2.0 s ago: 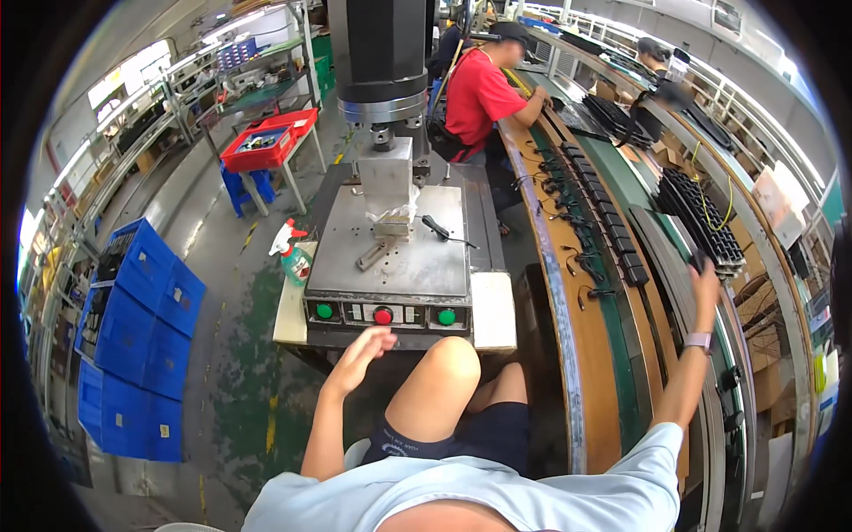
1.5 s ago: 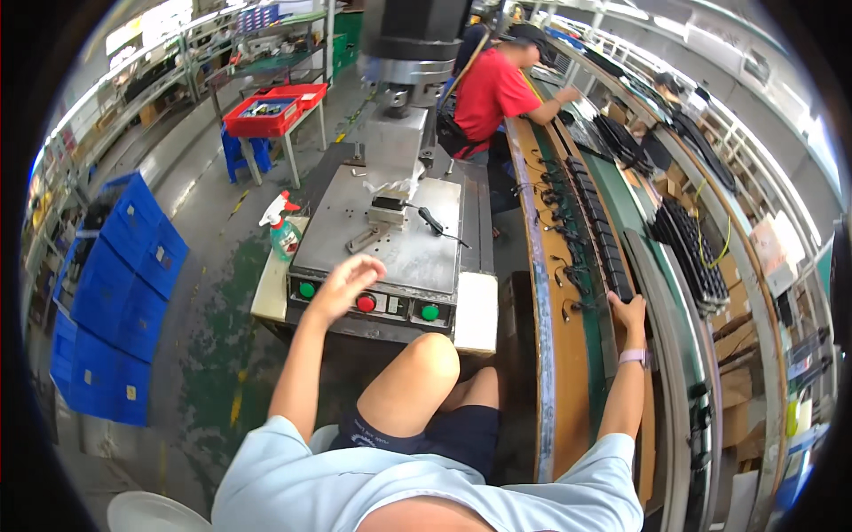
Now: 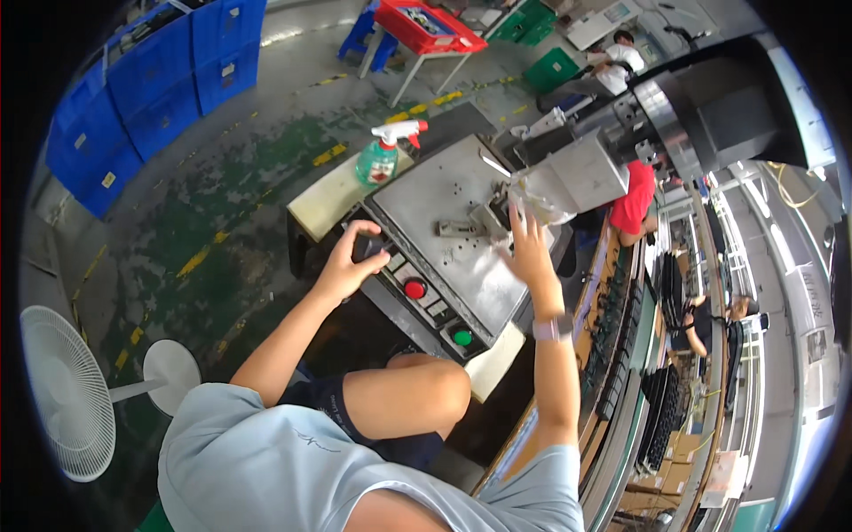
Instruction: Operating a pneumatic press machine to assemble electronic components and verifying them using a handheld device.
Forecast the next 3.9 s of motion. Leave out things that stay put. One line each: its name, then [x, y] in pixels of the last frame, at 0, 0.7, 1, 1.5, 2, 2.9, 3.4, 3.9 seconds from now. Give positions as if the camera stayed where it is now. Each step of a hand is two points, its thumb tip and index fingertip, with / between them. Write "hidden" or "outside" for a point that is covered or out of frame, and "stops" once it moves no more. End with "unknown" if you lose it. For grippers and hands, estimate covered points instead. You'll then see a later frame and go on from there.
black power adapter with cord: [366, 246] [629, 354] [612, 494] hidden hidden hidden hidden hidden
black power adapter with cord: [503, 213] [510, 217] [513, 219] [520, 224] [507, 212] [364, 272] [371, 245] [422, 264]
black power adapter with cord: hidden hidden hidden [607, 404] [657, 379] [501, 207] [504, 217] [504, 217]
left hand: [385, 261]/[382, 233] [505, 396]/[521, 354] [480, 409]/[479, 395] [475, 379]/[489, 372] [495, 216]/[518, 188] [377, 286]/[379, 263] [381, 254]/[383, 229] [422, 269]/[429, 237]
right hand: [500, 245]/[514, 205] [617, 370]/[622, 357] [619, 470]/[627, 477] [597, 398]/[606, 413] [642, 384]/[669, 364] [504, 223]/[513, 195] [464, 351]/[493, 295] [439, 321]/[475, 282]

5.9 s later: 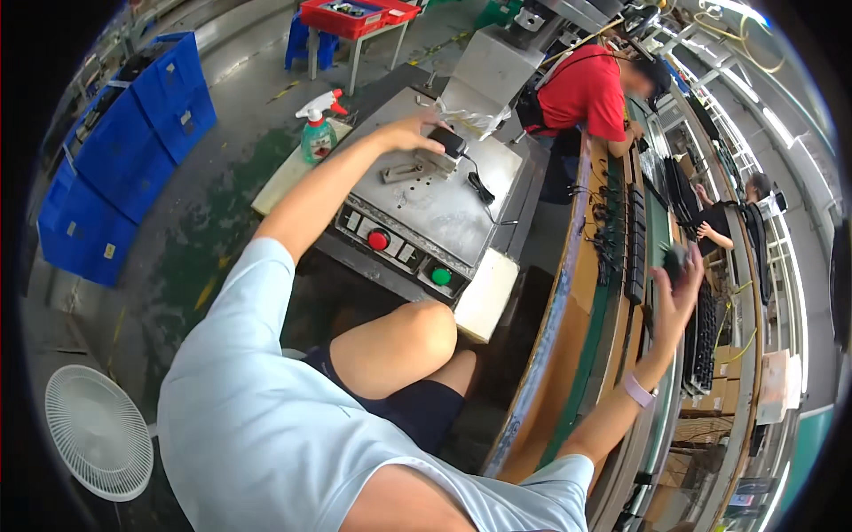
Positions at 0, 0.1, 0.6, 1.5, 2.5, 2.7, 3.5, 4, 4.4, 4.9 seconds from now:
black power adapter with cord: [446, 141] [450, 135] [313, 233] [672, 302] hidden hidden hidden hidden hidden hidden
black power adapter with cord: [675, 262] [611, 223] [440, 137] hidden [447, 142] [448, 133] [322, 215] [520, 220] [687, 416] [673, 441]
black power adapter with cord: hidden hidden [636, 293] [636, 293] [655, 204] [529, 169] [450, 143] stops
left hand: [439, 152]/[449, 120] [439, 145]/[451, 111] [313, 228]/[320, 202] [433, 357]/[457, 327] [437, 145]/[443, 117] [446, 139]/[452, 110] [332, 223]/[330, 202] [457, 258]/[457, 202] [435, 365]/[451, 331] [455, 365]/[467, 343]
right hand: [661, 275]/[684, 248] [604, 236]/[617, 212] [432, 151]/[438, 124] [661, 320]/[671, 319] [640, 219]/[661, 196] [532, 181]/[543, 164] [444, 262]/[451, 200] [494, 244]/[497, 234] [674, 398]/[682, 404] [635, 285]/[655, 277]

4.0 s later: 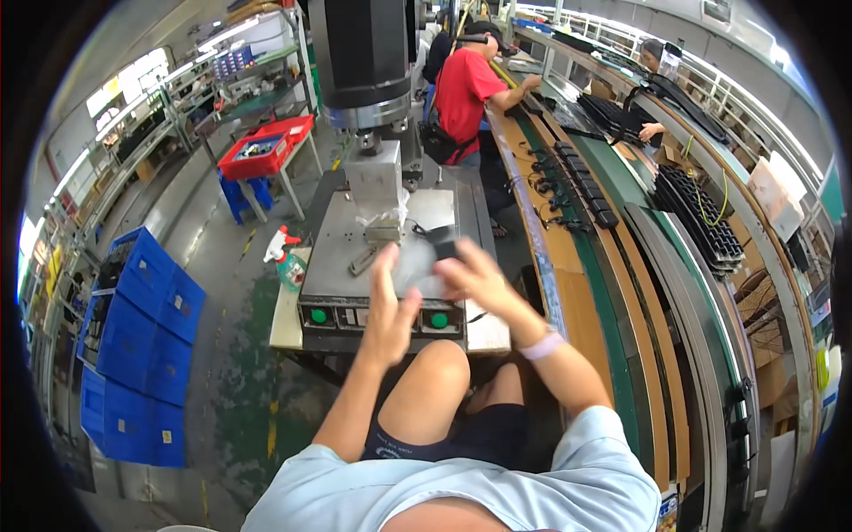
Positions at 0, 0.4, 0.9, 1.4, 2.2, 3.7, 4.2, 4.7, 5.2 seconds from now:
black power adapter with cord: [443, 243] [711, 290] [714, 320] hidden hidden hidden hidden hidden hidden
black power adapter with cord: [383, 218] [383, 218] [383, 218] [383, 218] [383, 218] [316, 351] [314, 320] [340, 302] [696, 277]
black power adapter with cord: [607, 219] [607, 219] [607, 219] hidden hidden [372, 221] [377, 219] stops
black power adapter with cord: hidden hidden hidden [567, 160] [610, 238] [620, 257] stops
left hand: [421, 298]/[401, 259] [463, 388]/[459, 355] [482, 380]/[481, 358] [483, 378]/[480, 359] [478, 376]/[475, 358] [319, 343]/[315, 327] [326, 318]/[313, 304] [357, 308]/[349, 288] [470, 379]/[473, 347]
right hand: [447, 272]/[446, 263] [706, 285]/[717, 284] [608, 222]/[620, 202] [562, 175]/[574, 159] [600, 253]/[615, 232] [384, 226]/[373, 203] [388, 227]/[371, 205] [420, 320]/[403, 278] [683, 281]/[695, 278]

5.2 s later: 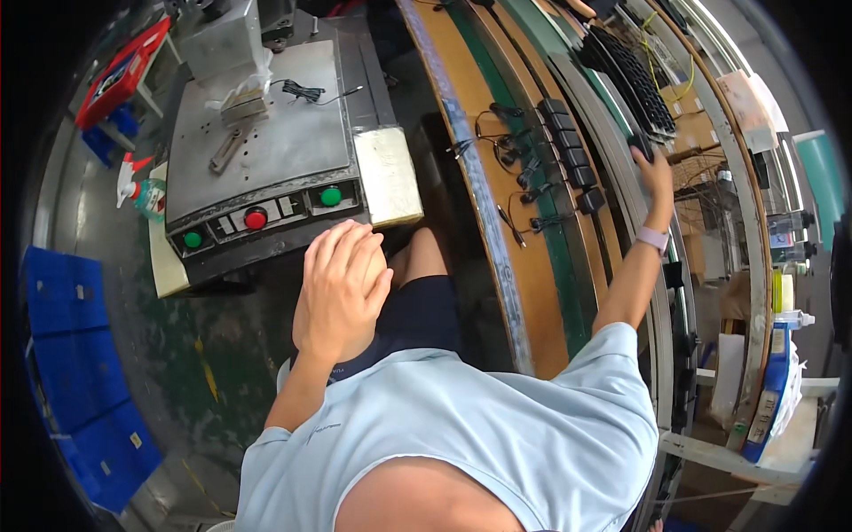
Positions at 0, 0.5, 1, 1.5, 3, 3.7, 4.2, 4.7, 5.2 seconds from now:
black power adapter with cord: [237, 97] [237, 97] [227, 91] [197, 275] hidden hidden hidden hidden hidden
black power adapter with cord: [590, 201] [603, 195] [407, 52] [236, 97] [237, 93] [188, 251] [196, 245] [399, 66] hidden
black power adapter with cord: [582, 177] [582, 177] [582, 177] [582, 177] [604, 148] [243, 89] stops
left hand: [384, 272]/[380, 231] [266, 173]/[260, 158] [221, 111]/[215, 79] [208, 267]/[191, 250] [225, 139]/[216, 124] [174, 259]/[170, 219] [211, 244]/[193, 230] [329, 190]/[310, 129] [379, 257]/[380, 225]
right hand: [628, 147]/[639, 147] [586, 195]/[610, 178] [417, 72]/[416, 39] [263, 114]/[234, 85] [586, 152]/[613, 136] [255, 95]/[247, 68] [323, 183]/[286, 137] [409, 106]/[407, 93] [642, 193]/[657, 197]

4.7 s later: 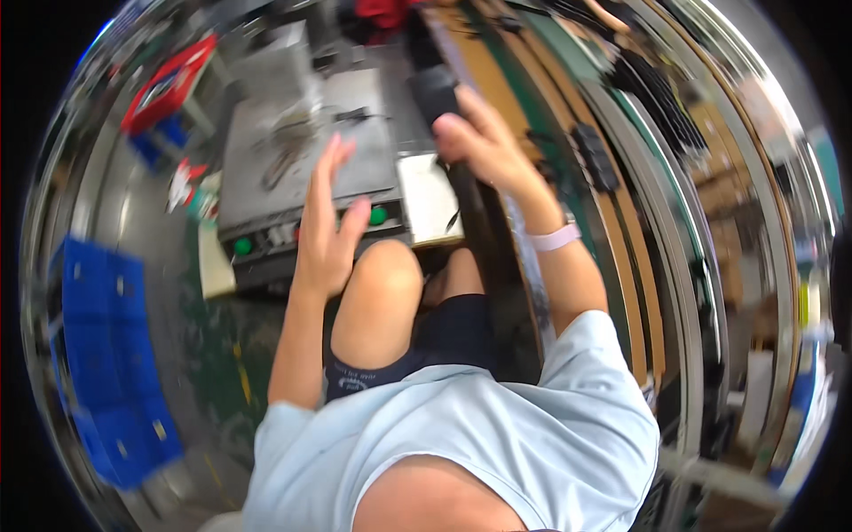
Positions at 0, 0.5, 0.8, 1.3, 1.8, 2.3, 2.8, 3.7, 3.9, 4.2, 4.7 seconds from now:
black power adapter with cord: [289, 115] [289, 115] [289, 115] [293, 103] [242, 280] [252, 236] [596, 92] hidden hidden hidden hidden
black power adapter with cord: [604, 181] [604, 181] [600, 167] [510, 62] [283, 122] [288, 117] [288, 117] [288, 117] [295, 112] [247, 160] [246, 257]
black power adapter with cord: [596, 164] [596, 164] [596, 164] [596, 164] [596, 164] [596, 164] [596, 164] [632, 120] [587, 47] [357, 92] [286, 117]
left hand: [373, 206]/[356, 152] [418, 272]/[420, 242] [355, 225]/[358, 208] [287, 116]/[275, 83] [239, 274]/[231, 250] [274, 238]/[258, 217] [400, 266]/[383, 217] [280, 147]/[265, 133] [291, 124]/[280, 96] [236, 174]/[238, 133] [260, 251]/[248, 241]
right hand: [444, 132]/[442, 120] [674, 214]/[688, 217] [592, 176]/[619, 178] [518, 81]/[515, 48] [297, 127]/[279, 103] [368, 220]/[333, 169] [583, 112]/[601, 97] [613, 128]/[636, 108] [578, 67]/[592, 32] [362, 100]/[363, 75] [304, 119]/[281, 105]

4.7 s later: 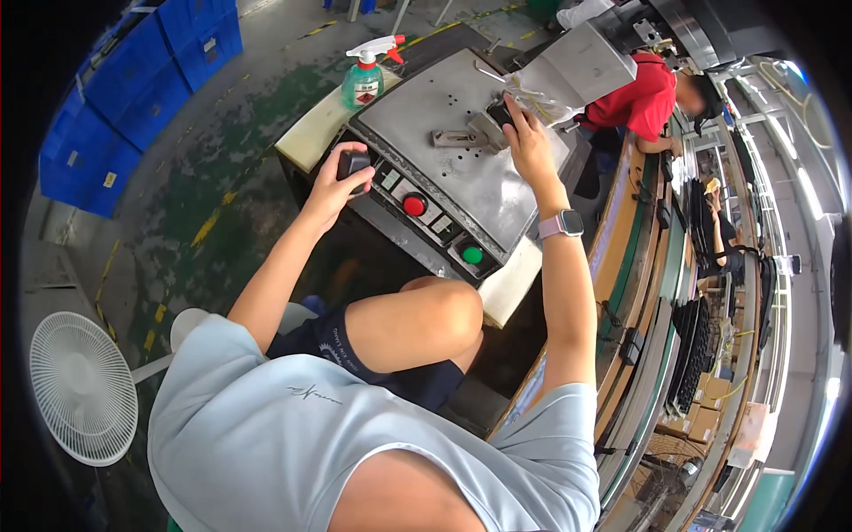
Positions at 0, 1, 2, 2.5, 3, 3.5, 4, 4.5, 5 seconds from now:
black power adapter with cord: [353, 165] [555, 208] [626, 443] [605, 466] [626, 455] hidden hidden hidden hidden
black power adapter with cord: [502, 114] hidden [507, 117] [507, 117] [507, 117] [507, 117] [507, 117] [495, 104] [353, 178]
black power adapter with cord: [630, 354] [630, 354] [630, 354] [630, 354] [630, 354] [634, 343] [717, 363] [575, 212] [502, 115]
left hand: [369, 176]/[367, 155] [515, 246]/[532, 192] [481, 330]/[491, 318] [483, 333]/[493, 320] [484, 333]/[494, 320] [487, 332]/[499, 321] [468, 130]/[472, 115] [486, 118]/[502, 81] [370, 188]/[366, 156]
right hand: [508, 131]/[509, 101] [544, 252]/[548, 244] [619, 452]/[625, 457] [596, 468]/[606, 474] [616, 491]/[621, 483] [626, 340]/[632, 357] [696, 357]/[724, 348] [583, 211]/[573, 204] [493, 135]/[505, 100]

